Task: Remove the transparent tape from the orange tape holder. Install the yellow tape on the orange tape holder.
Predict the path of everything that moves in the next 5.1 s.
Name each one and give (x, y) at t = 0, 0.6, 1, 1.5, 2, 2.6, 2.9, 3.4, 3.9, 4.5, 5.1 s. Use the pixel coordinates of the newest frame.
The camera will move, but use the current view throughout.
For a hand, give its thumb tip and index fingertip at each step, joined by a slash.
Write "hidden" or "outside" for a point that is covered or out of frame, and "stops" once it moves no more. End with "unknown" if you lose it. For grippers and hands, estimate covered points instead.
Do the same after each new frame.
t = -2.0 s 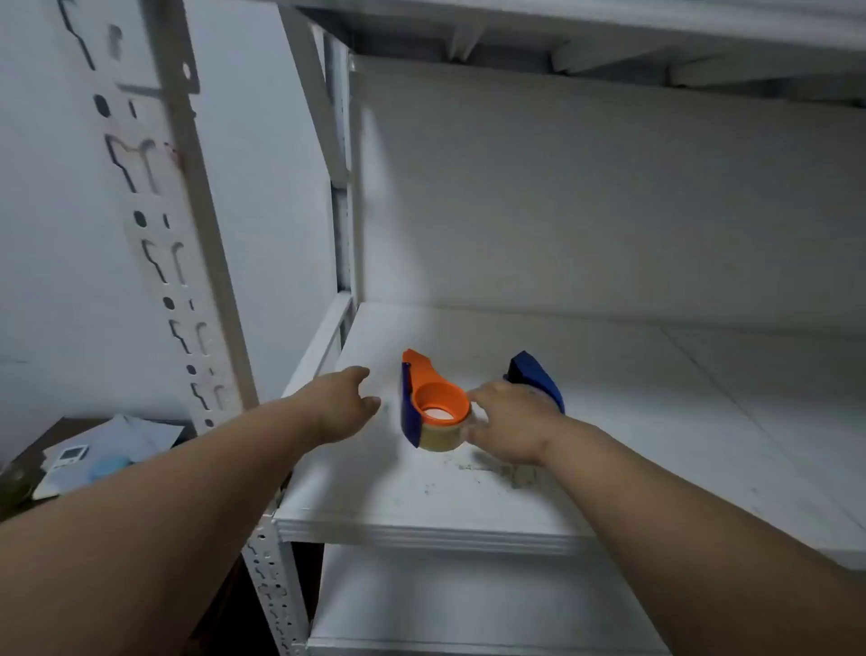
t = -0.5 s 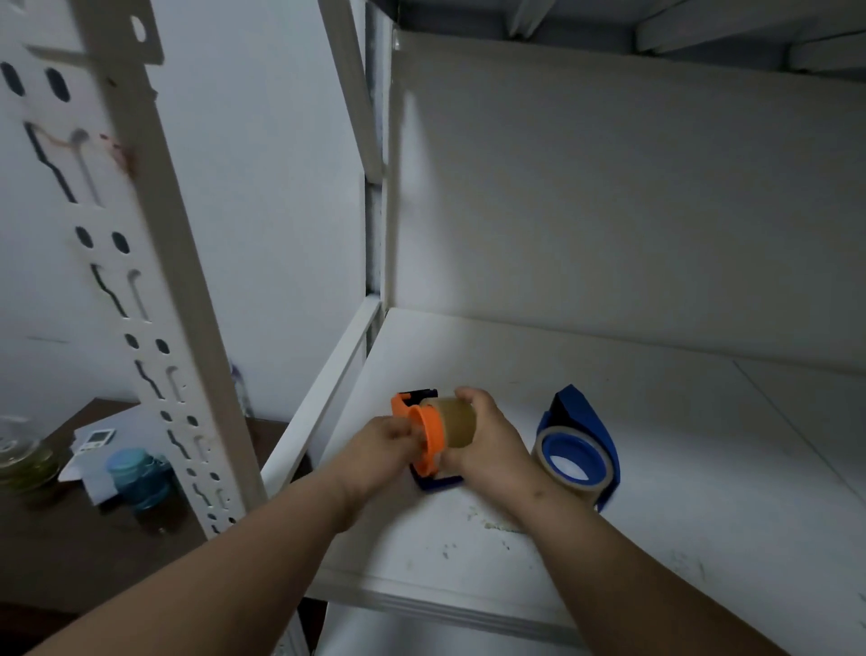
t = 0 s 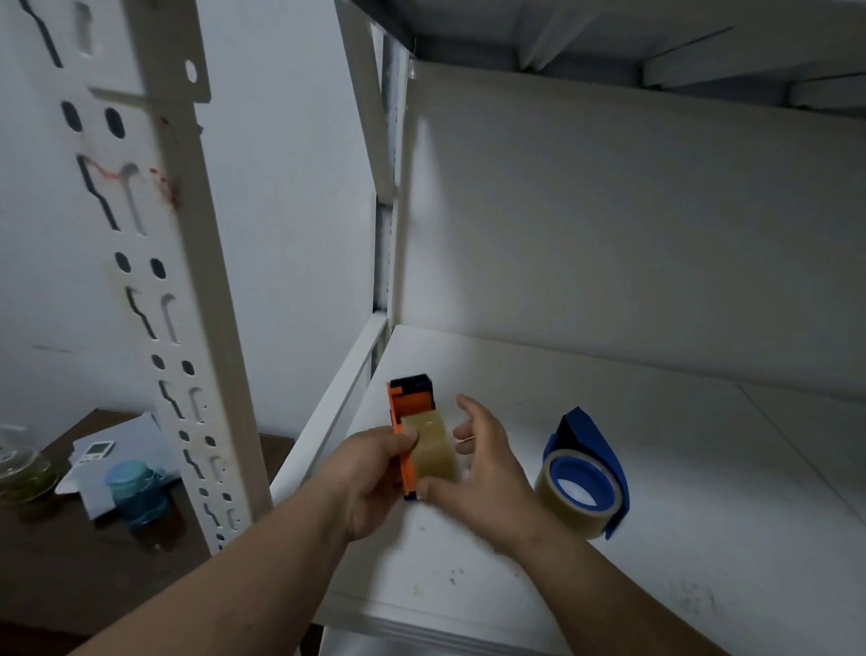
orange and blue tape dispenser: (409, 422) (451, 411) (452, 399) (450, 382) (402, 401) (401, 412) (405, 407) (512, 374) (727, 480) outside outside
transparent tan tape roll: (430, 448) (423, 449) (425, 441) (438, 439) (472, 440) (463, 433) (466, 420) (482, 433) stops
left hand: (414, 438)/(430, 440) (398, 417)/(423, 421) (407, 401)/(422, 401) (434, 406)/(439, 415) (379, 398)/(385, 396) (378, 407)/(379, 406) (380, 401)/(385, 401) (482, 372)/(495, 378) (701, 454)/(698, 467) outside outside
right hand: (420, 477)/(457, 392) (465, 450)/(451, 440) (487, 423)/(476, 433) (431, 402)/(451, 400) (452, 432)/(495, 392) (459, 452)/(465, 394) (467, 419)/(461, 404) (513, 415)/(510, 395) (761, 538)/(730, 508) outside outside

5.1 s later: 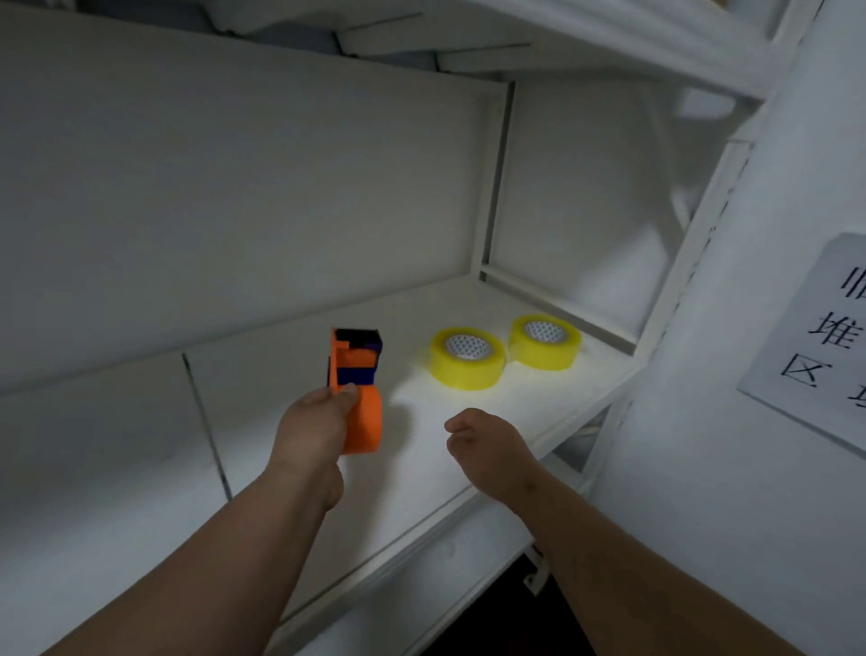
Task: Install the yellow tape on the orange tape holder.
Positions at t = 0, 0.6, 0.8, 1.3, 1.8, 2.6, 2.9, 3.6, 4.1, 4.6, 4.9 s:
orange and blue tape dispenser: (355, 391) (387, 356) (394, 358) (371, 361) (235, 392) outside hidden hidden hidden hidden hidden
yellow tape roll: (467, 357) (467, 357) (468, 351) (448, 337) (306, 393) outside outside hidden hidden hidden hidden
left hand: (354, 378)/(351, 383) (380, 356)/(372, 356) (383, 364)/(376, 358) (363, 370)/(344, 372) (212, 418)/(236, 400) outside unknown
right hand: (458, 435)/(448, 426) (474, 381)/(467, 347) (466, 369)/(461, 344) (455, 326)/(453, 330) (315, 389)/(309, 392) outside unknown

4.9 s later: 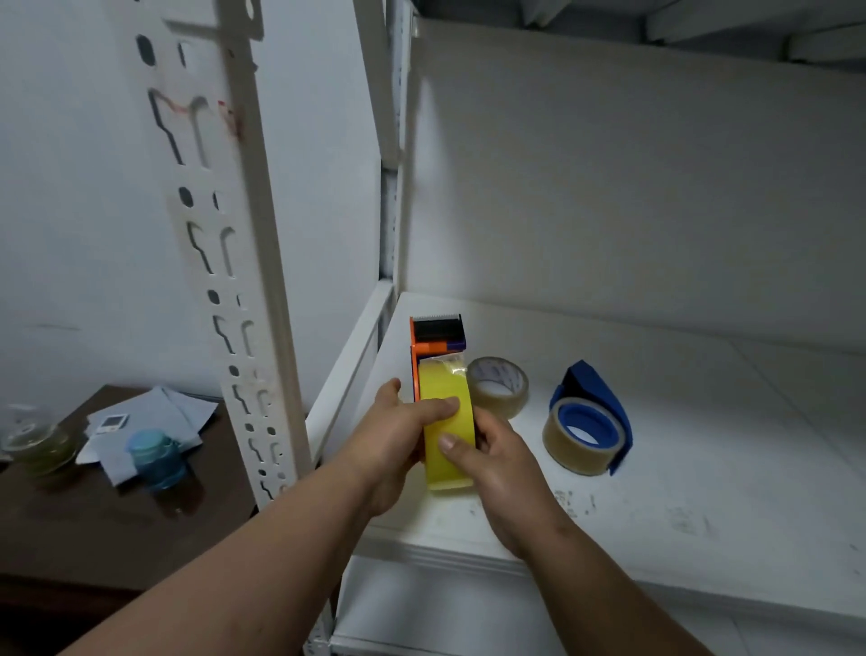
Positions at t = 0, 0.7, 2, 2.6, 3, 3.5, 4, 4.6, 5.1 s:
orange and blue tape dispenser: (433, 346) (461, 352) (459, 351) (462, 347) (470, 347) (465, 346) (465, 346) (467, 345) (471, 342)
yellow tape roll: (447, 423) (472, 427) (467, 428) (468, 421) (474, 422) (466, 422) stops
left hand: (459, 404)/(429, 385) (478, 403)/(459, 375) (470, 361)/(455, 370) (476, 377)/(458, 363) (487, 380)/(463, 361) (477, 380)/(463, 360) (473, 370)/(462, 359) (473, 364)/(463, 362) (471, 358)/(433, 316)
right hand: (434, 437)/(431, 407) (466, 422)/(457, 404) (460, 400)/(451, 397) (486, 370)/(491, 373) (490, 369)/(494, 364) (479, 369)/(481, 364) (474, 367)/(476, 363) (478, 372)/(478, 360) (480, 363)/(476, 353)

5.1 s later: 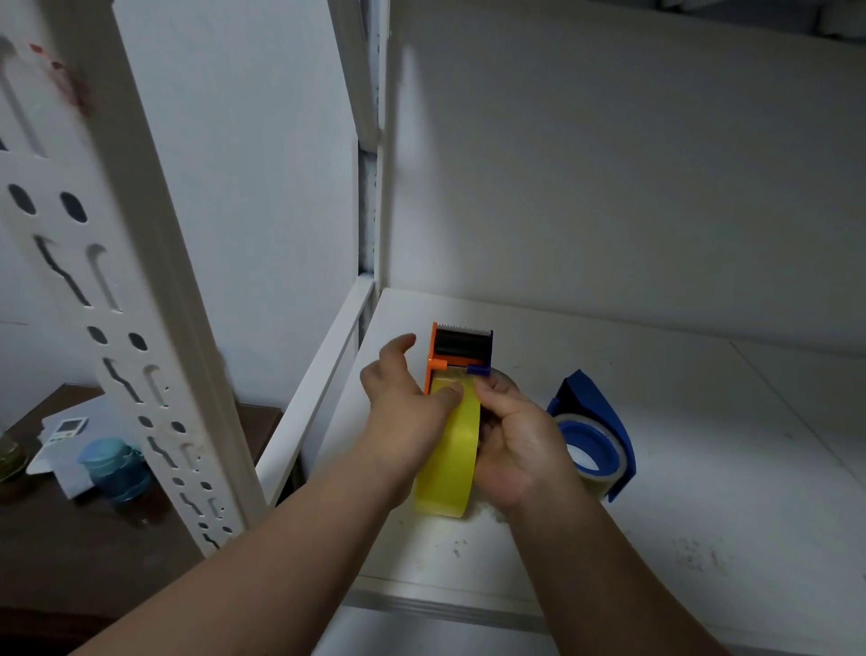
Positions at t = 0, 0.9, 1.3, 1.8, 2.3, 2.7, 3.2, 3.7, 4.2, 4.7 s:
left hand: (456, 377)/(414, 326) (459, 378)/(444, 325) (465, 366)/(443, 322) (466, 367)/(446, 320) (466, 369)/(446, 321) (472, 369)/(449, 324) (469, 369)/(443, 321) (460, 375)/(444, 317) (464, 370)/(440, 315) (466, 375)/(458, 323)
right hand: (466, 383)/(462, 372) (465, 381)/(460, 375) (468, 380)/(461, 371) (477, 395)/(478, 387) (465, 380)/(470, 379) (474, 362)/(481, 345) (477, 373)/(478, 363) (465, 387)/(485, 394) (467, 385)/(473, 384) (462, 381)/(461, 375)

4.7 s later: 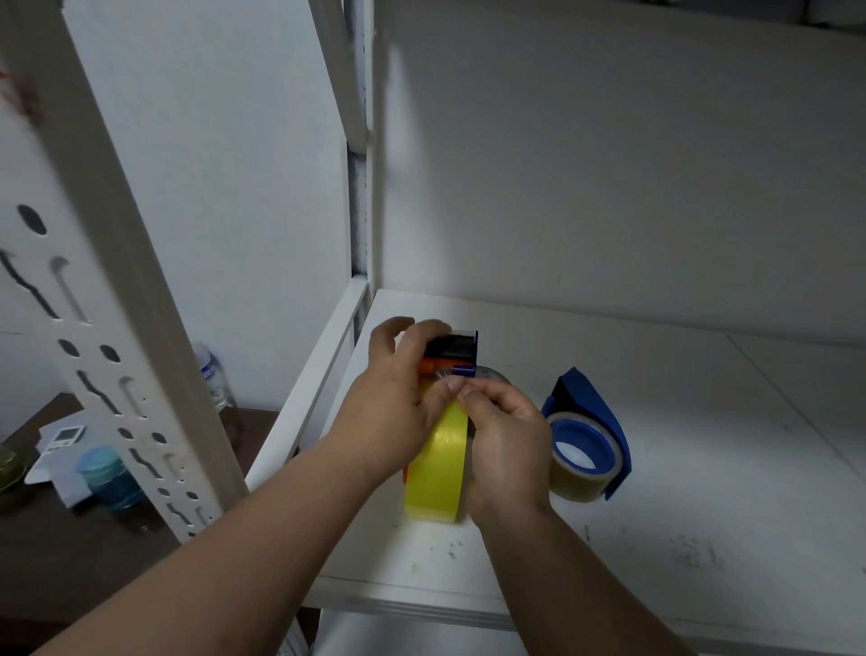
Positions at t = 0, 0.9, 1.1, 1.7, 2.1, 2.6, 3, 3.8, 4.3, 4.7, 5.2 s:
orange and blue tape dispenser: (448, 360) (457, 360) (463, 360) (454, 366) (452, 364) (437, 370) (427, 374) (424, 371) (421, 364) (422, 362) (437, 368)
yellow tape roll: (438, 460) (438, 465) (439, 467) (434, 473) (431, 468) (445, 457) (442, 459) (442, 454) (438, 444) (435, 442) (452, 455)
left hand: (457, 377)/(448, 324) (452, 373)/(442, 352) (451, 377)/(456, 361) (449, 377)/(446, 354) (445, 360)/(436, 331) (464, 427)/(440, 343) (456, 419)/(428, 348) (469, 427)/(430, 353) (460, 393)/(426, 344) (456, 377)/(433, 348) (485, 402)/(441, 355)
right hand: (453, 383)/(452, 377) (453, 393)/(451, 382) (457, 394)/(456, 384) (456, 389)/(453, 396) (451, 386)/(458, 397) (470, 375)/(472, 393) (457, 363)/(461, 380) (443, 346)/(440, 359) (451, 344)/(447, 356) (451, 353)/(450, 356) (461, 342)/(459, 353)

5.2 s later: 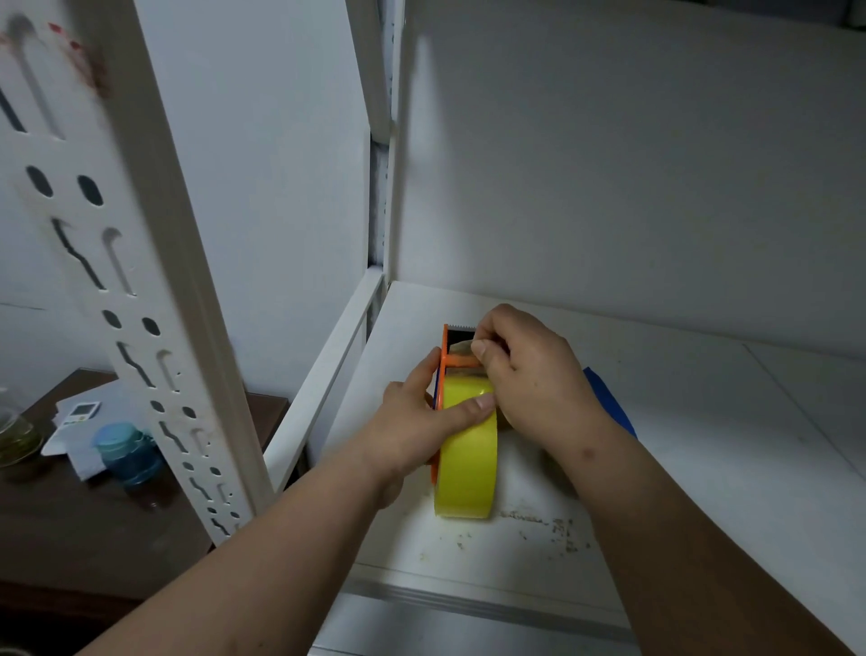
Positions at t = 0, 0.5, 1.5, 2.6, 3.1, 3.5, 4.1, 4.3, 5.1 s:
left hand: (503, 396)/(459, 348) (497, 378)/(461, 370) (485, 391)/(452, 382) (462, 387)/(451, 365) (461, 368)/(452, 366) (457, 368)/(457, 367) (463, 374)/(458, 375) (465, 376)/(458, 371) (457, 377)/(459, 379)
right hand: (481, 335)/(479, 346) (499, 339)/(497, 352) (516, 334)/(523, 350) (462, 351)/(478, 365) (467, 395)/(465, 377) (477, 342)/(482, 360) (495, 345)/(517, 371) (500, 347)/(515, 371) (490, 340)/(501, 364)

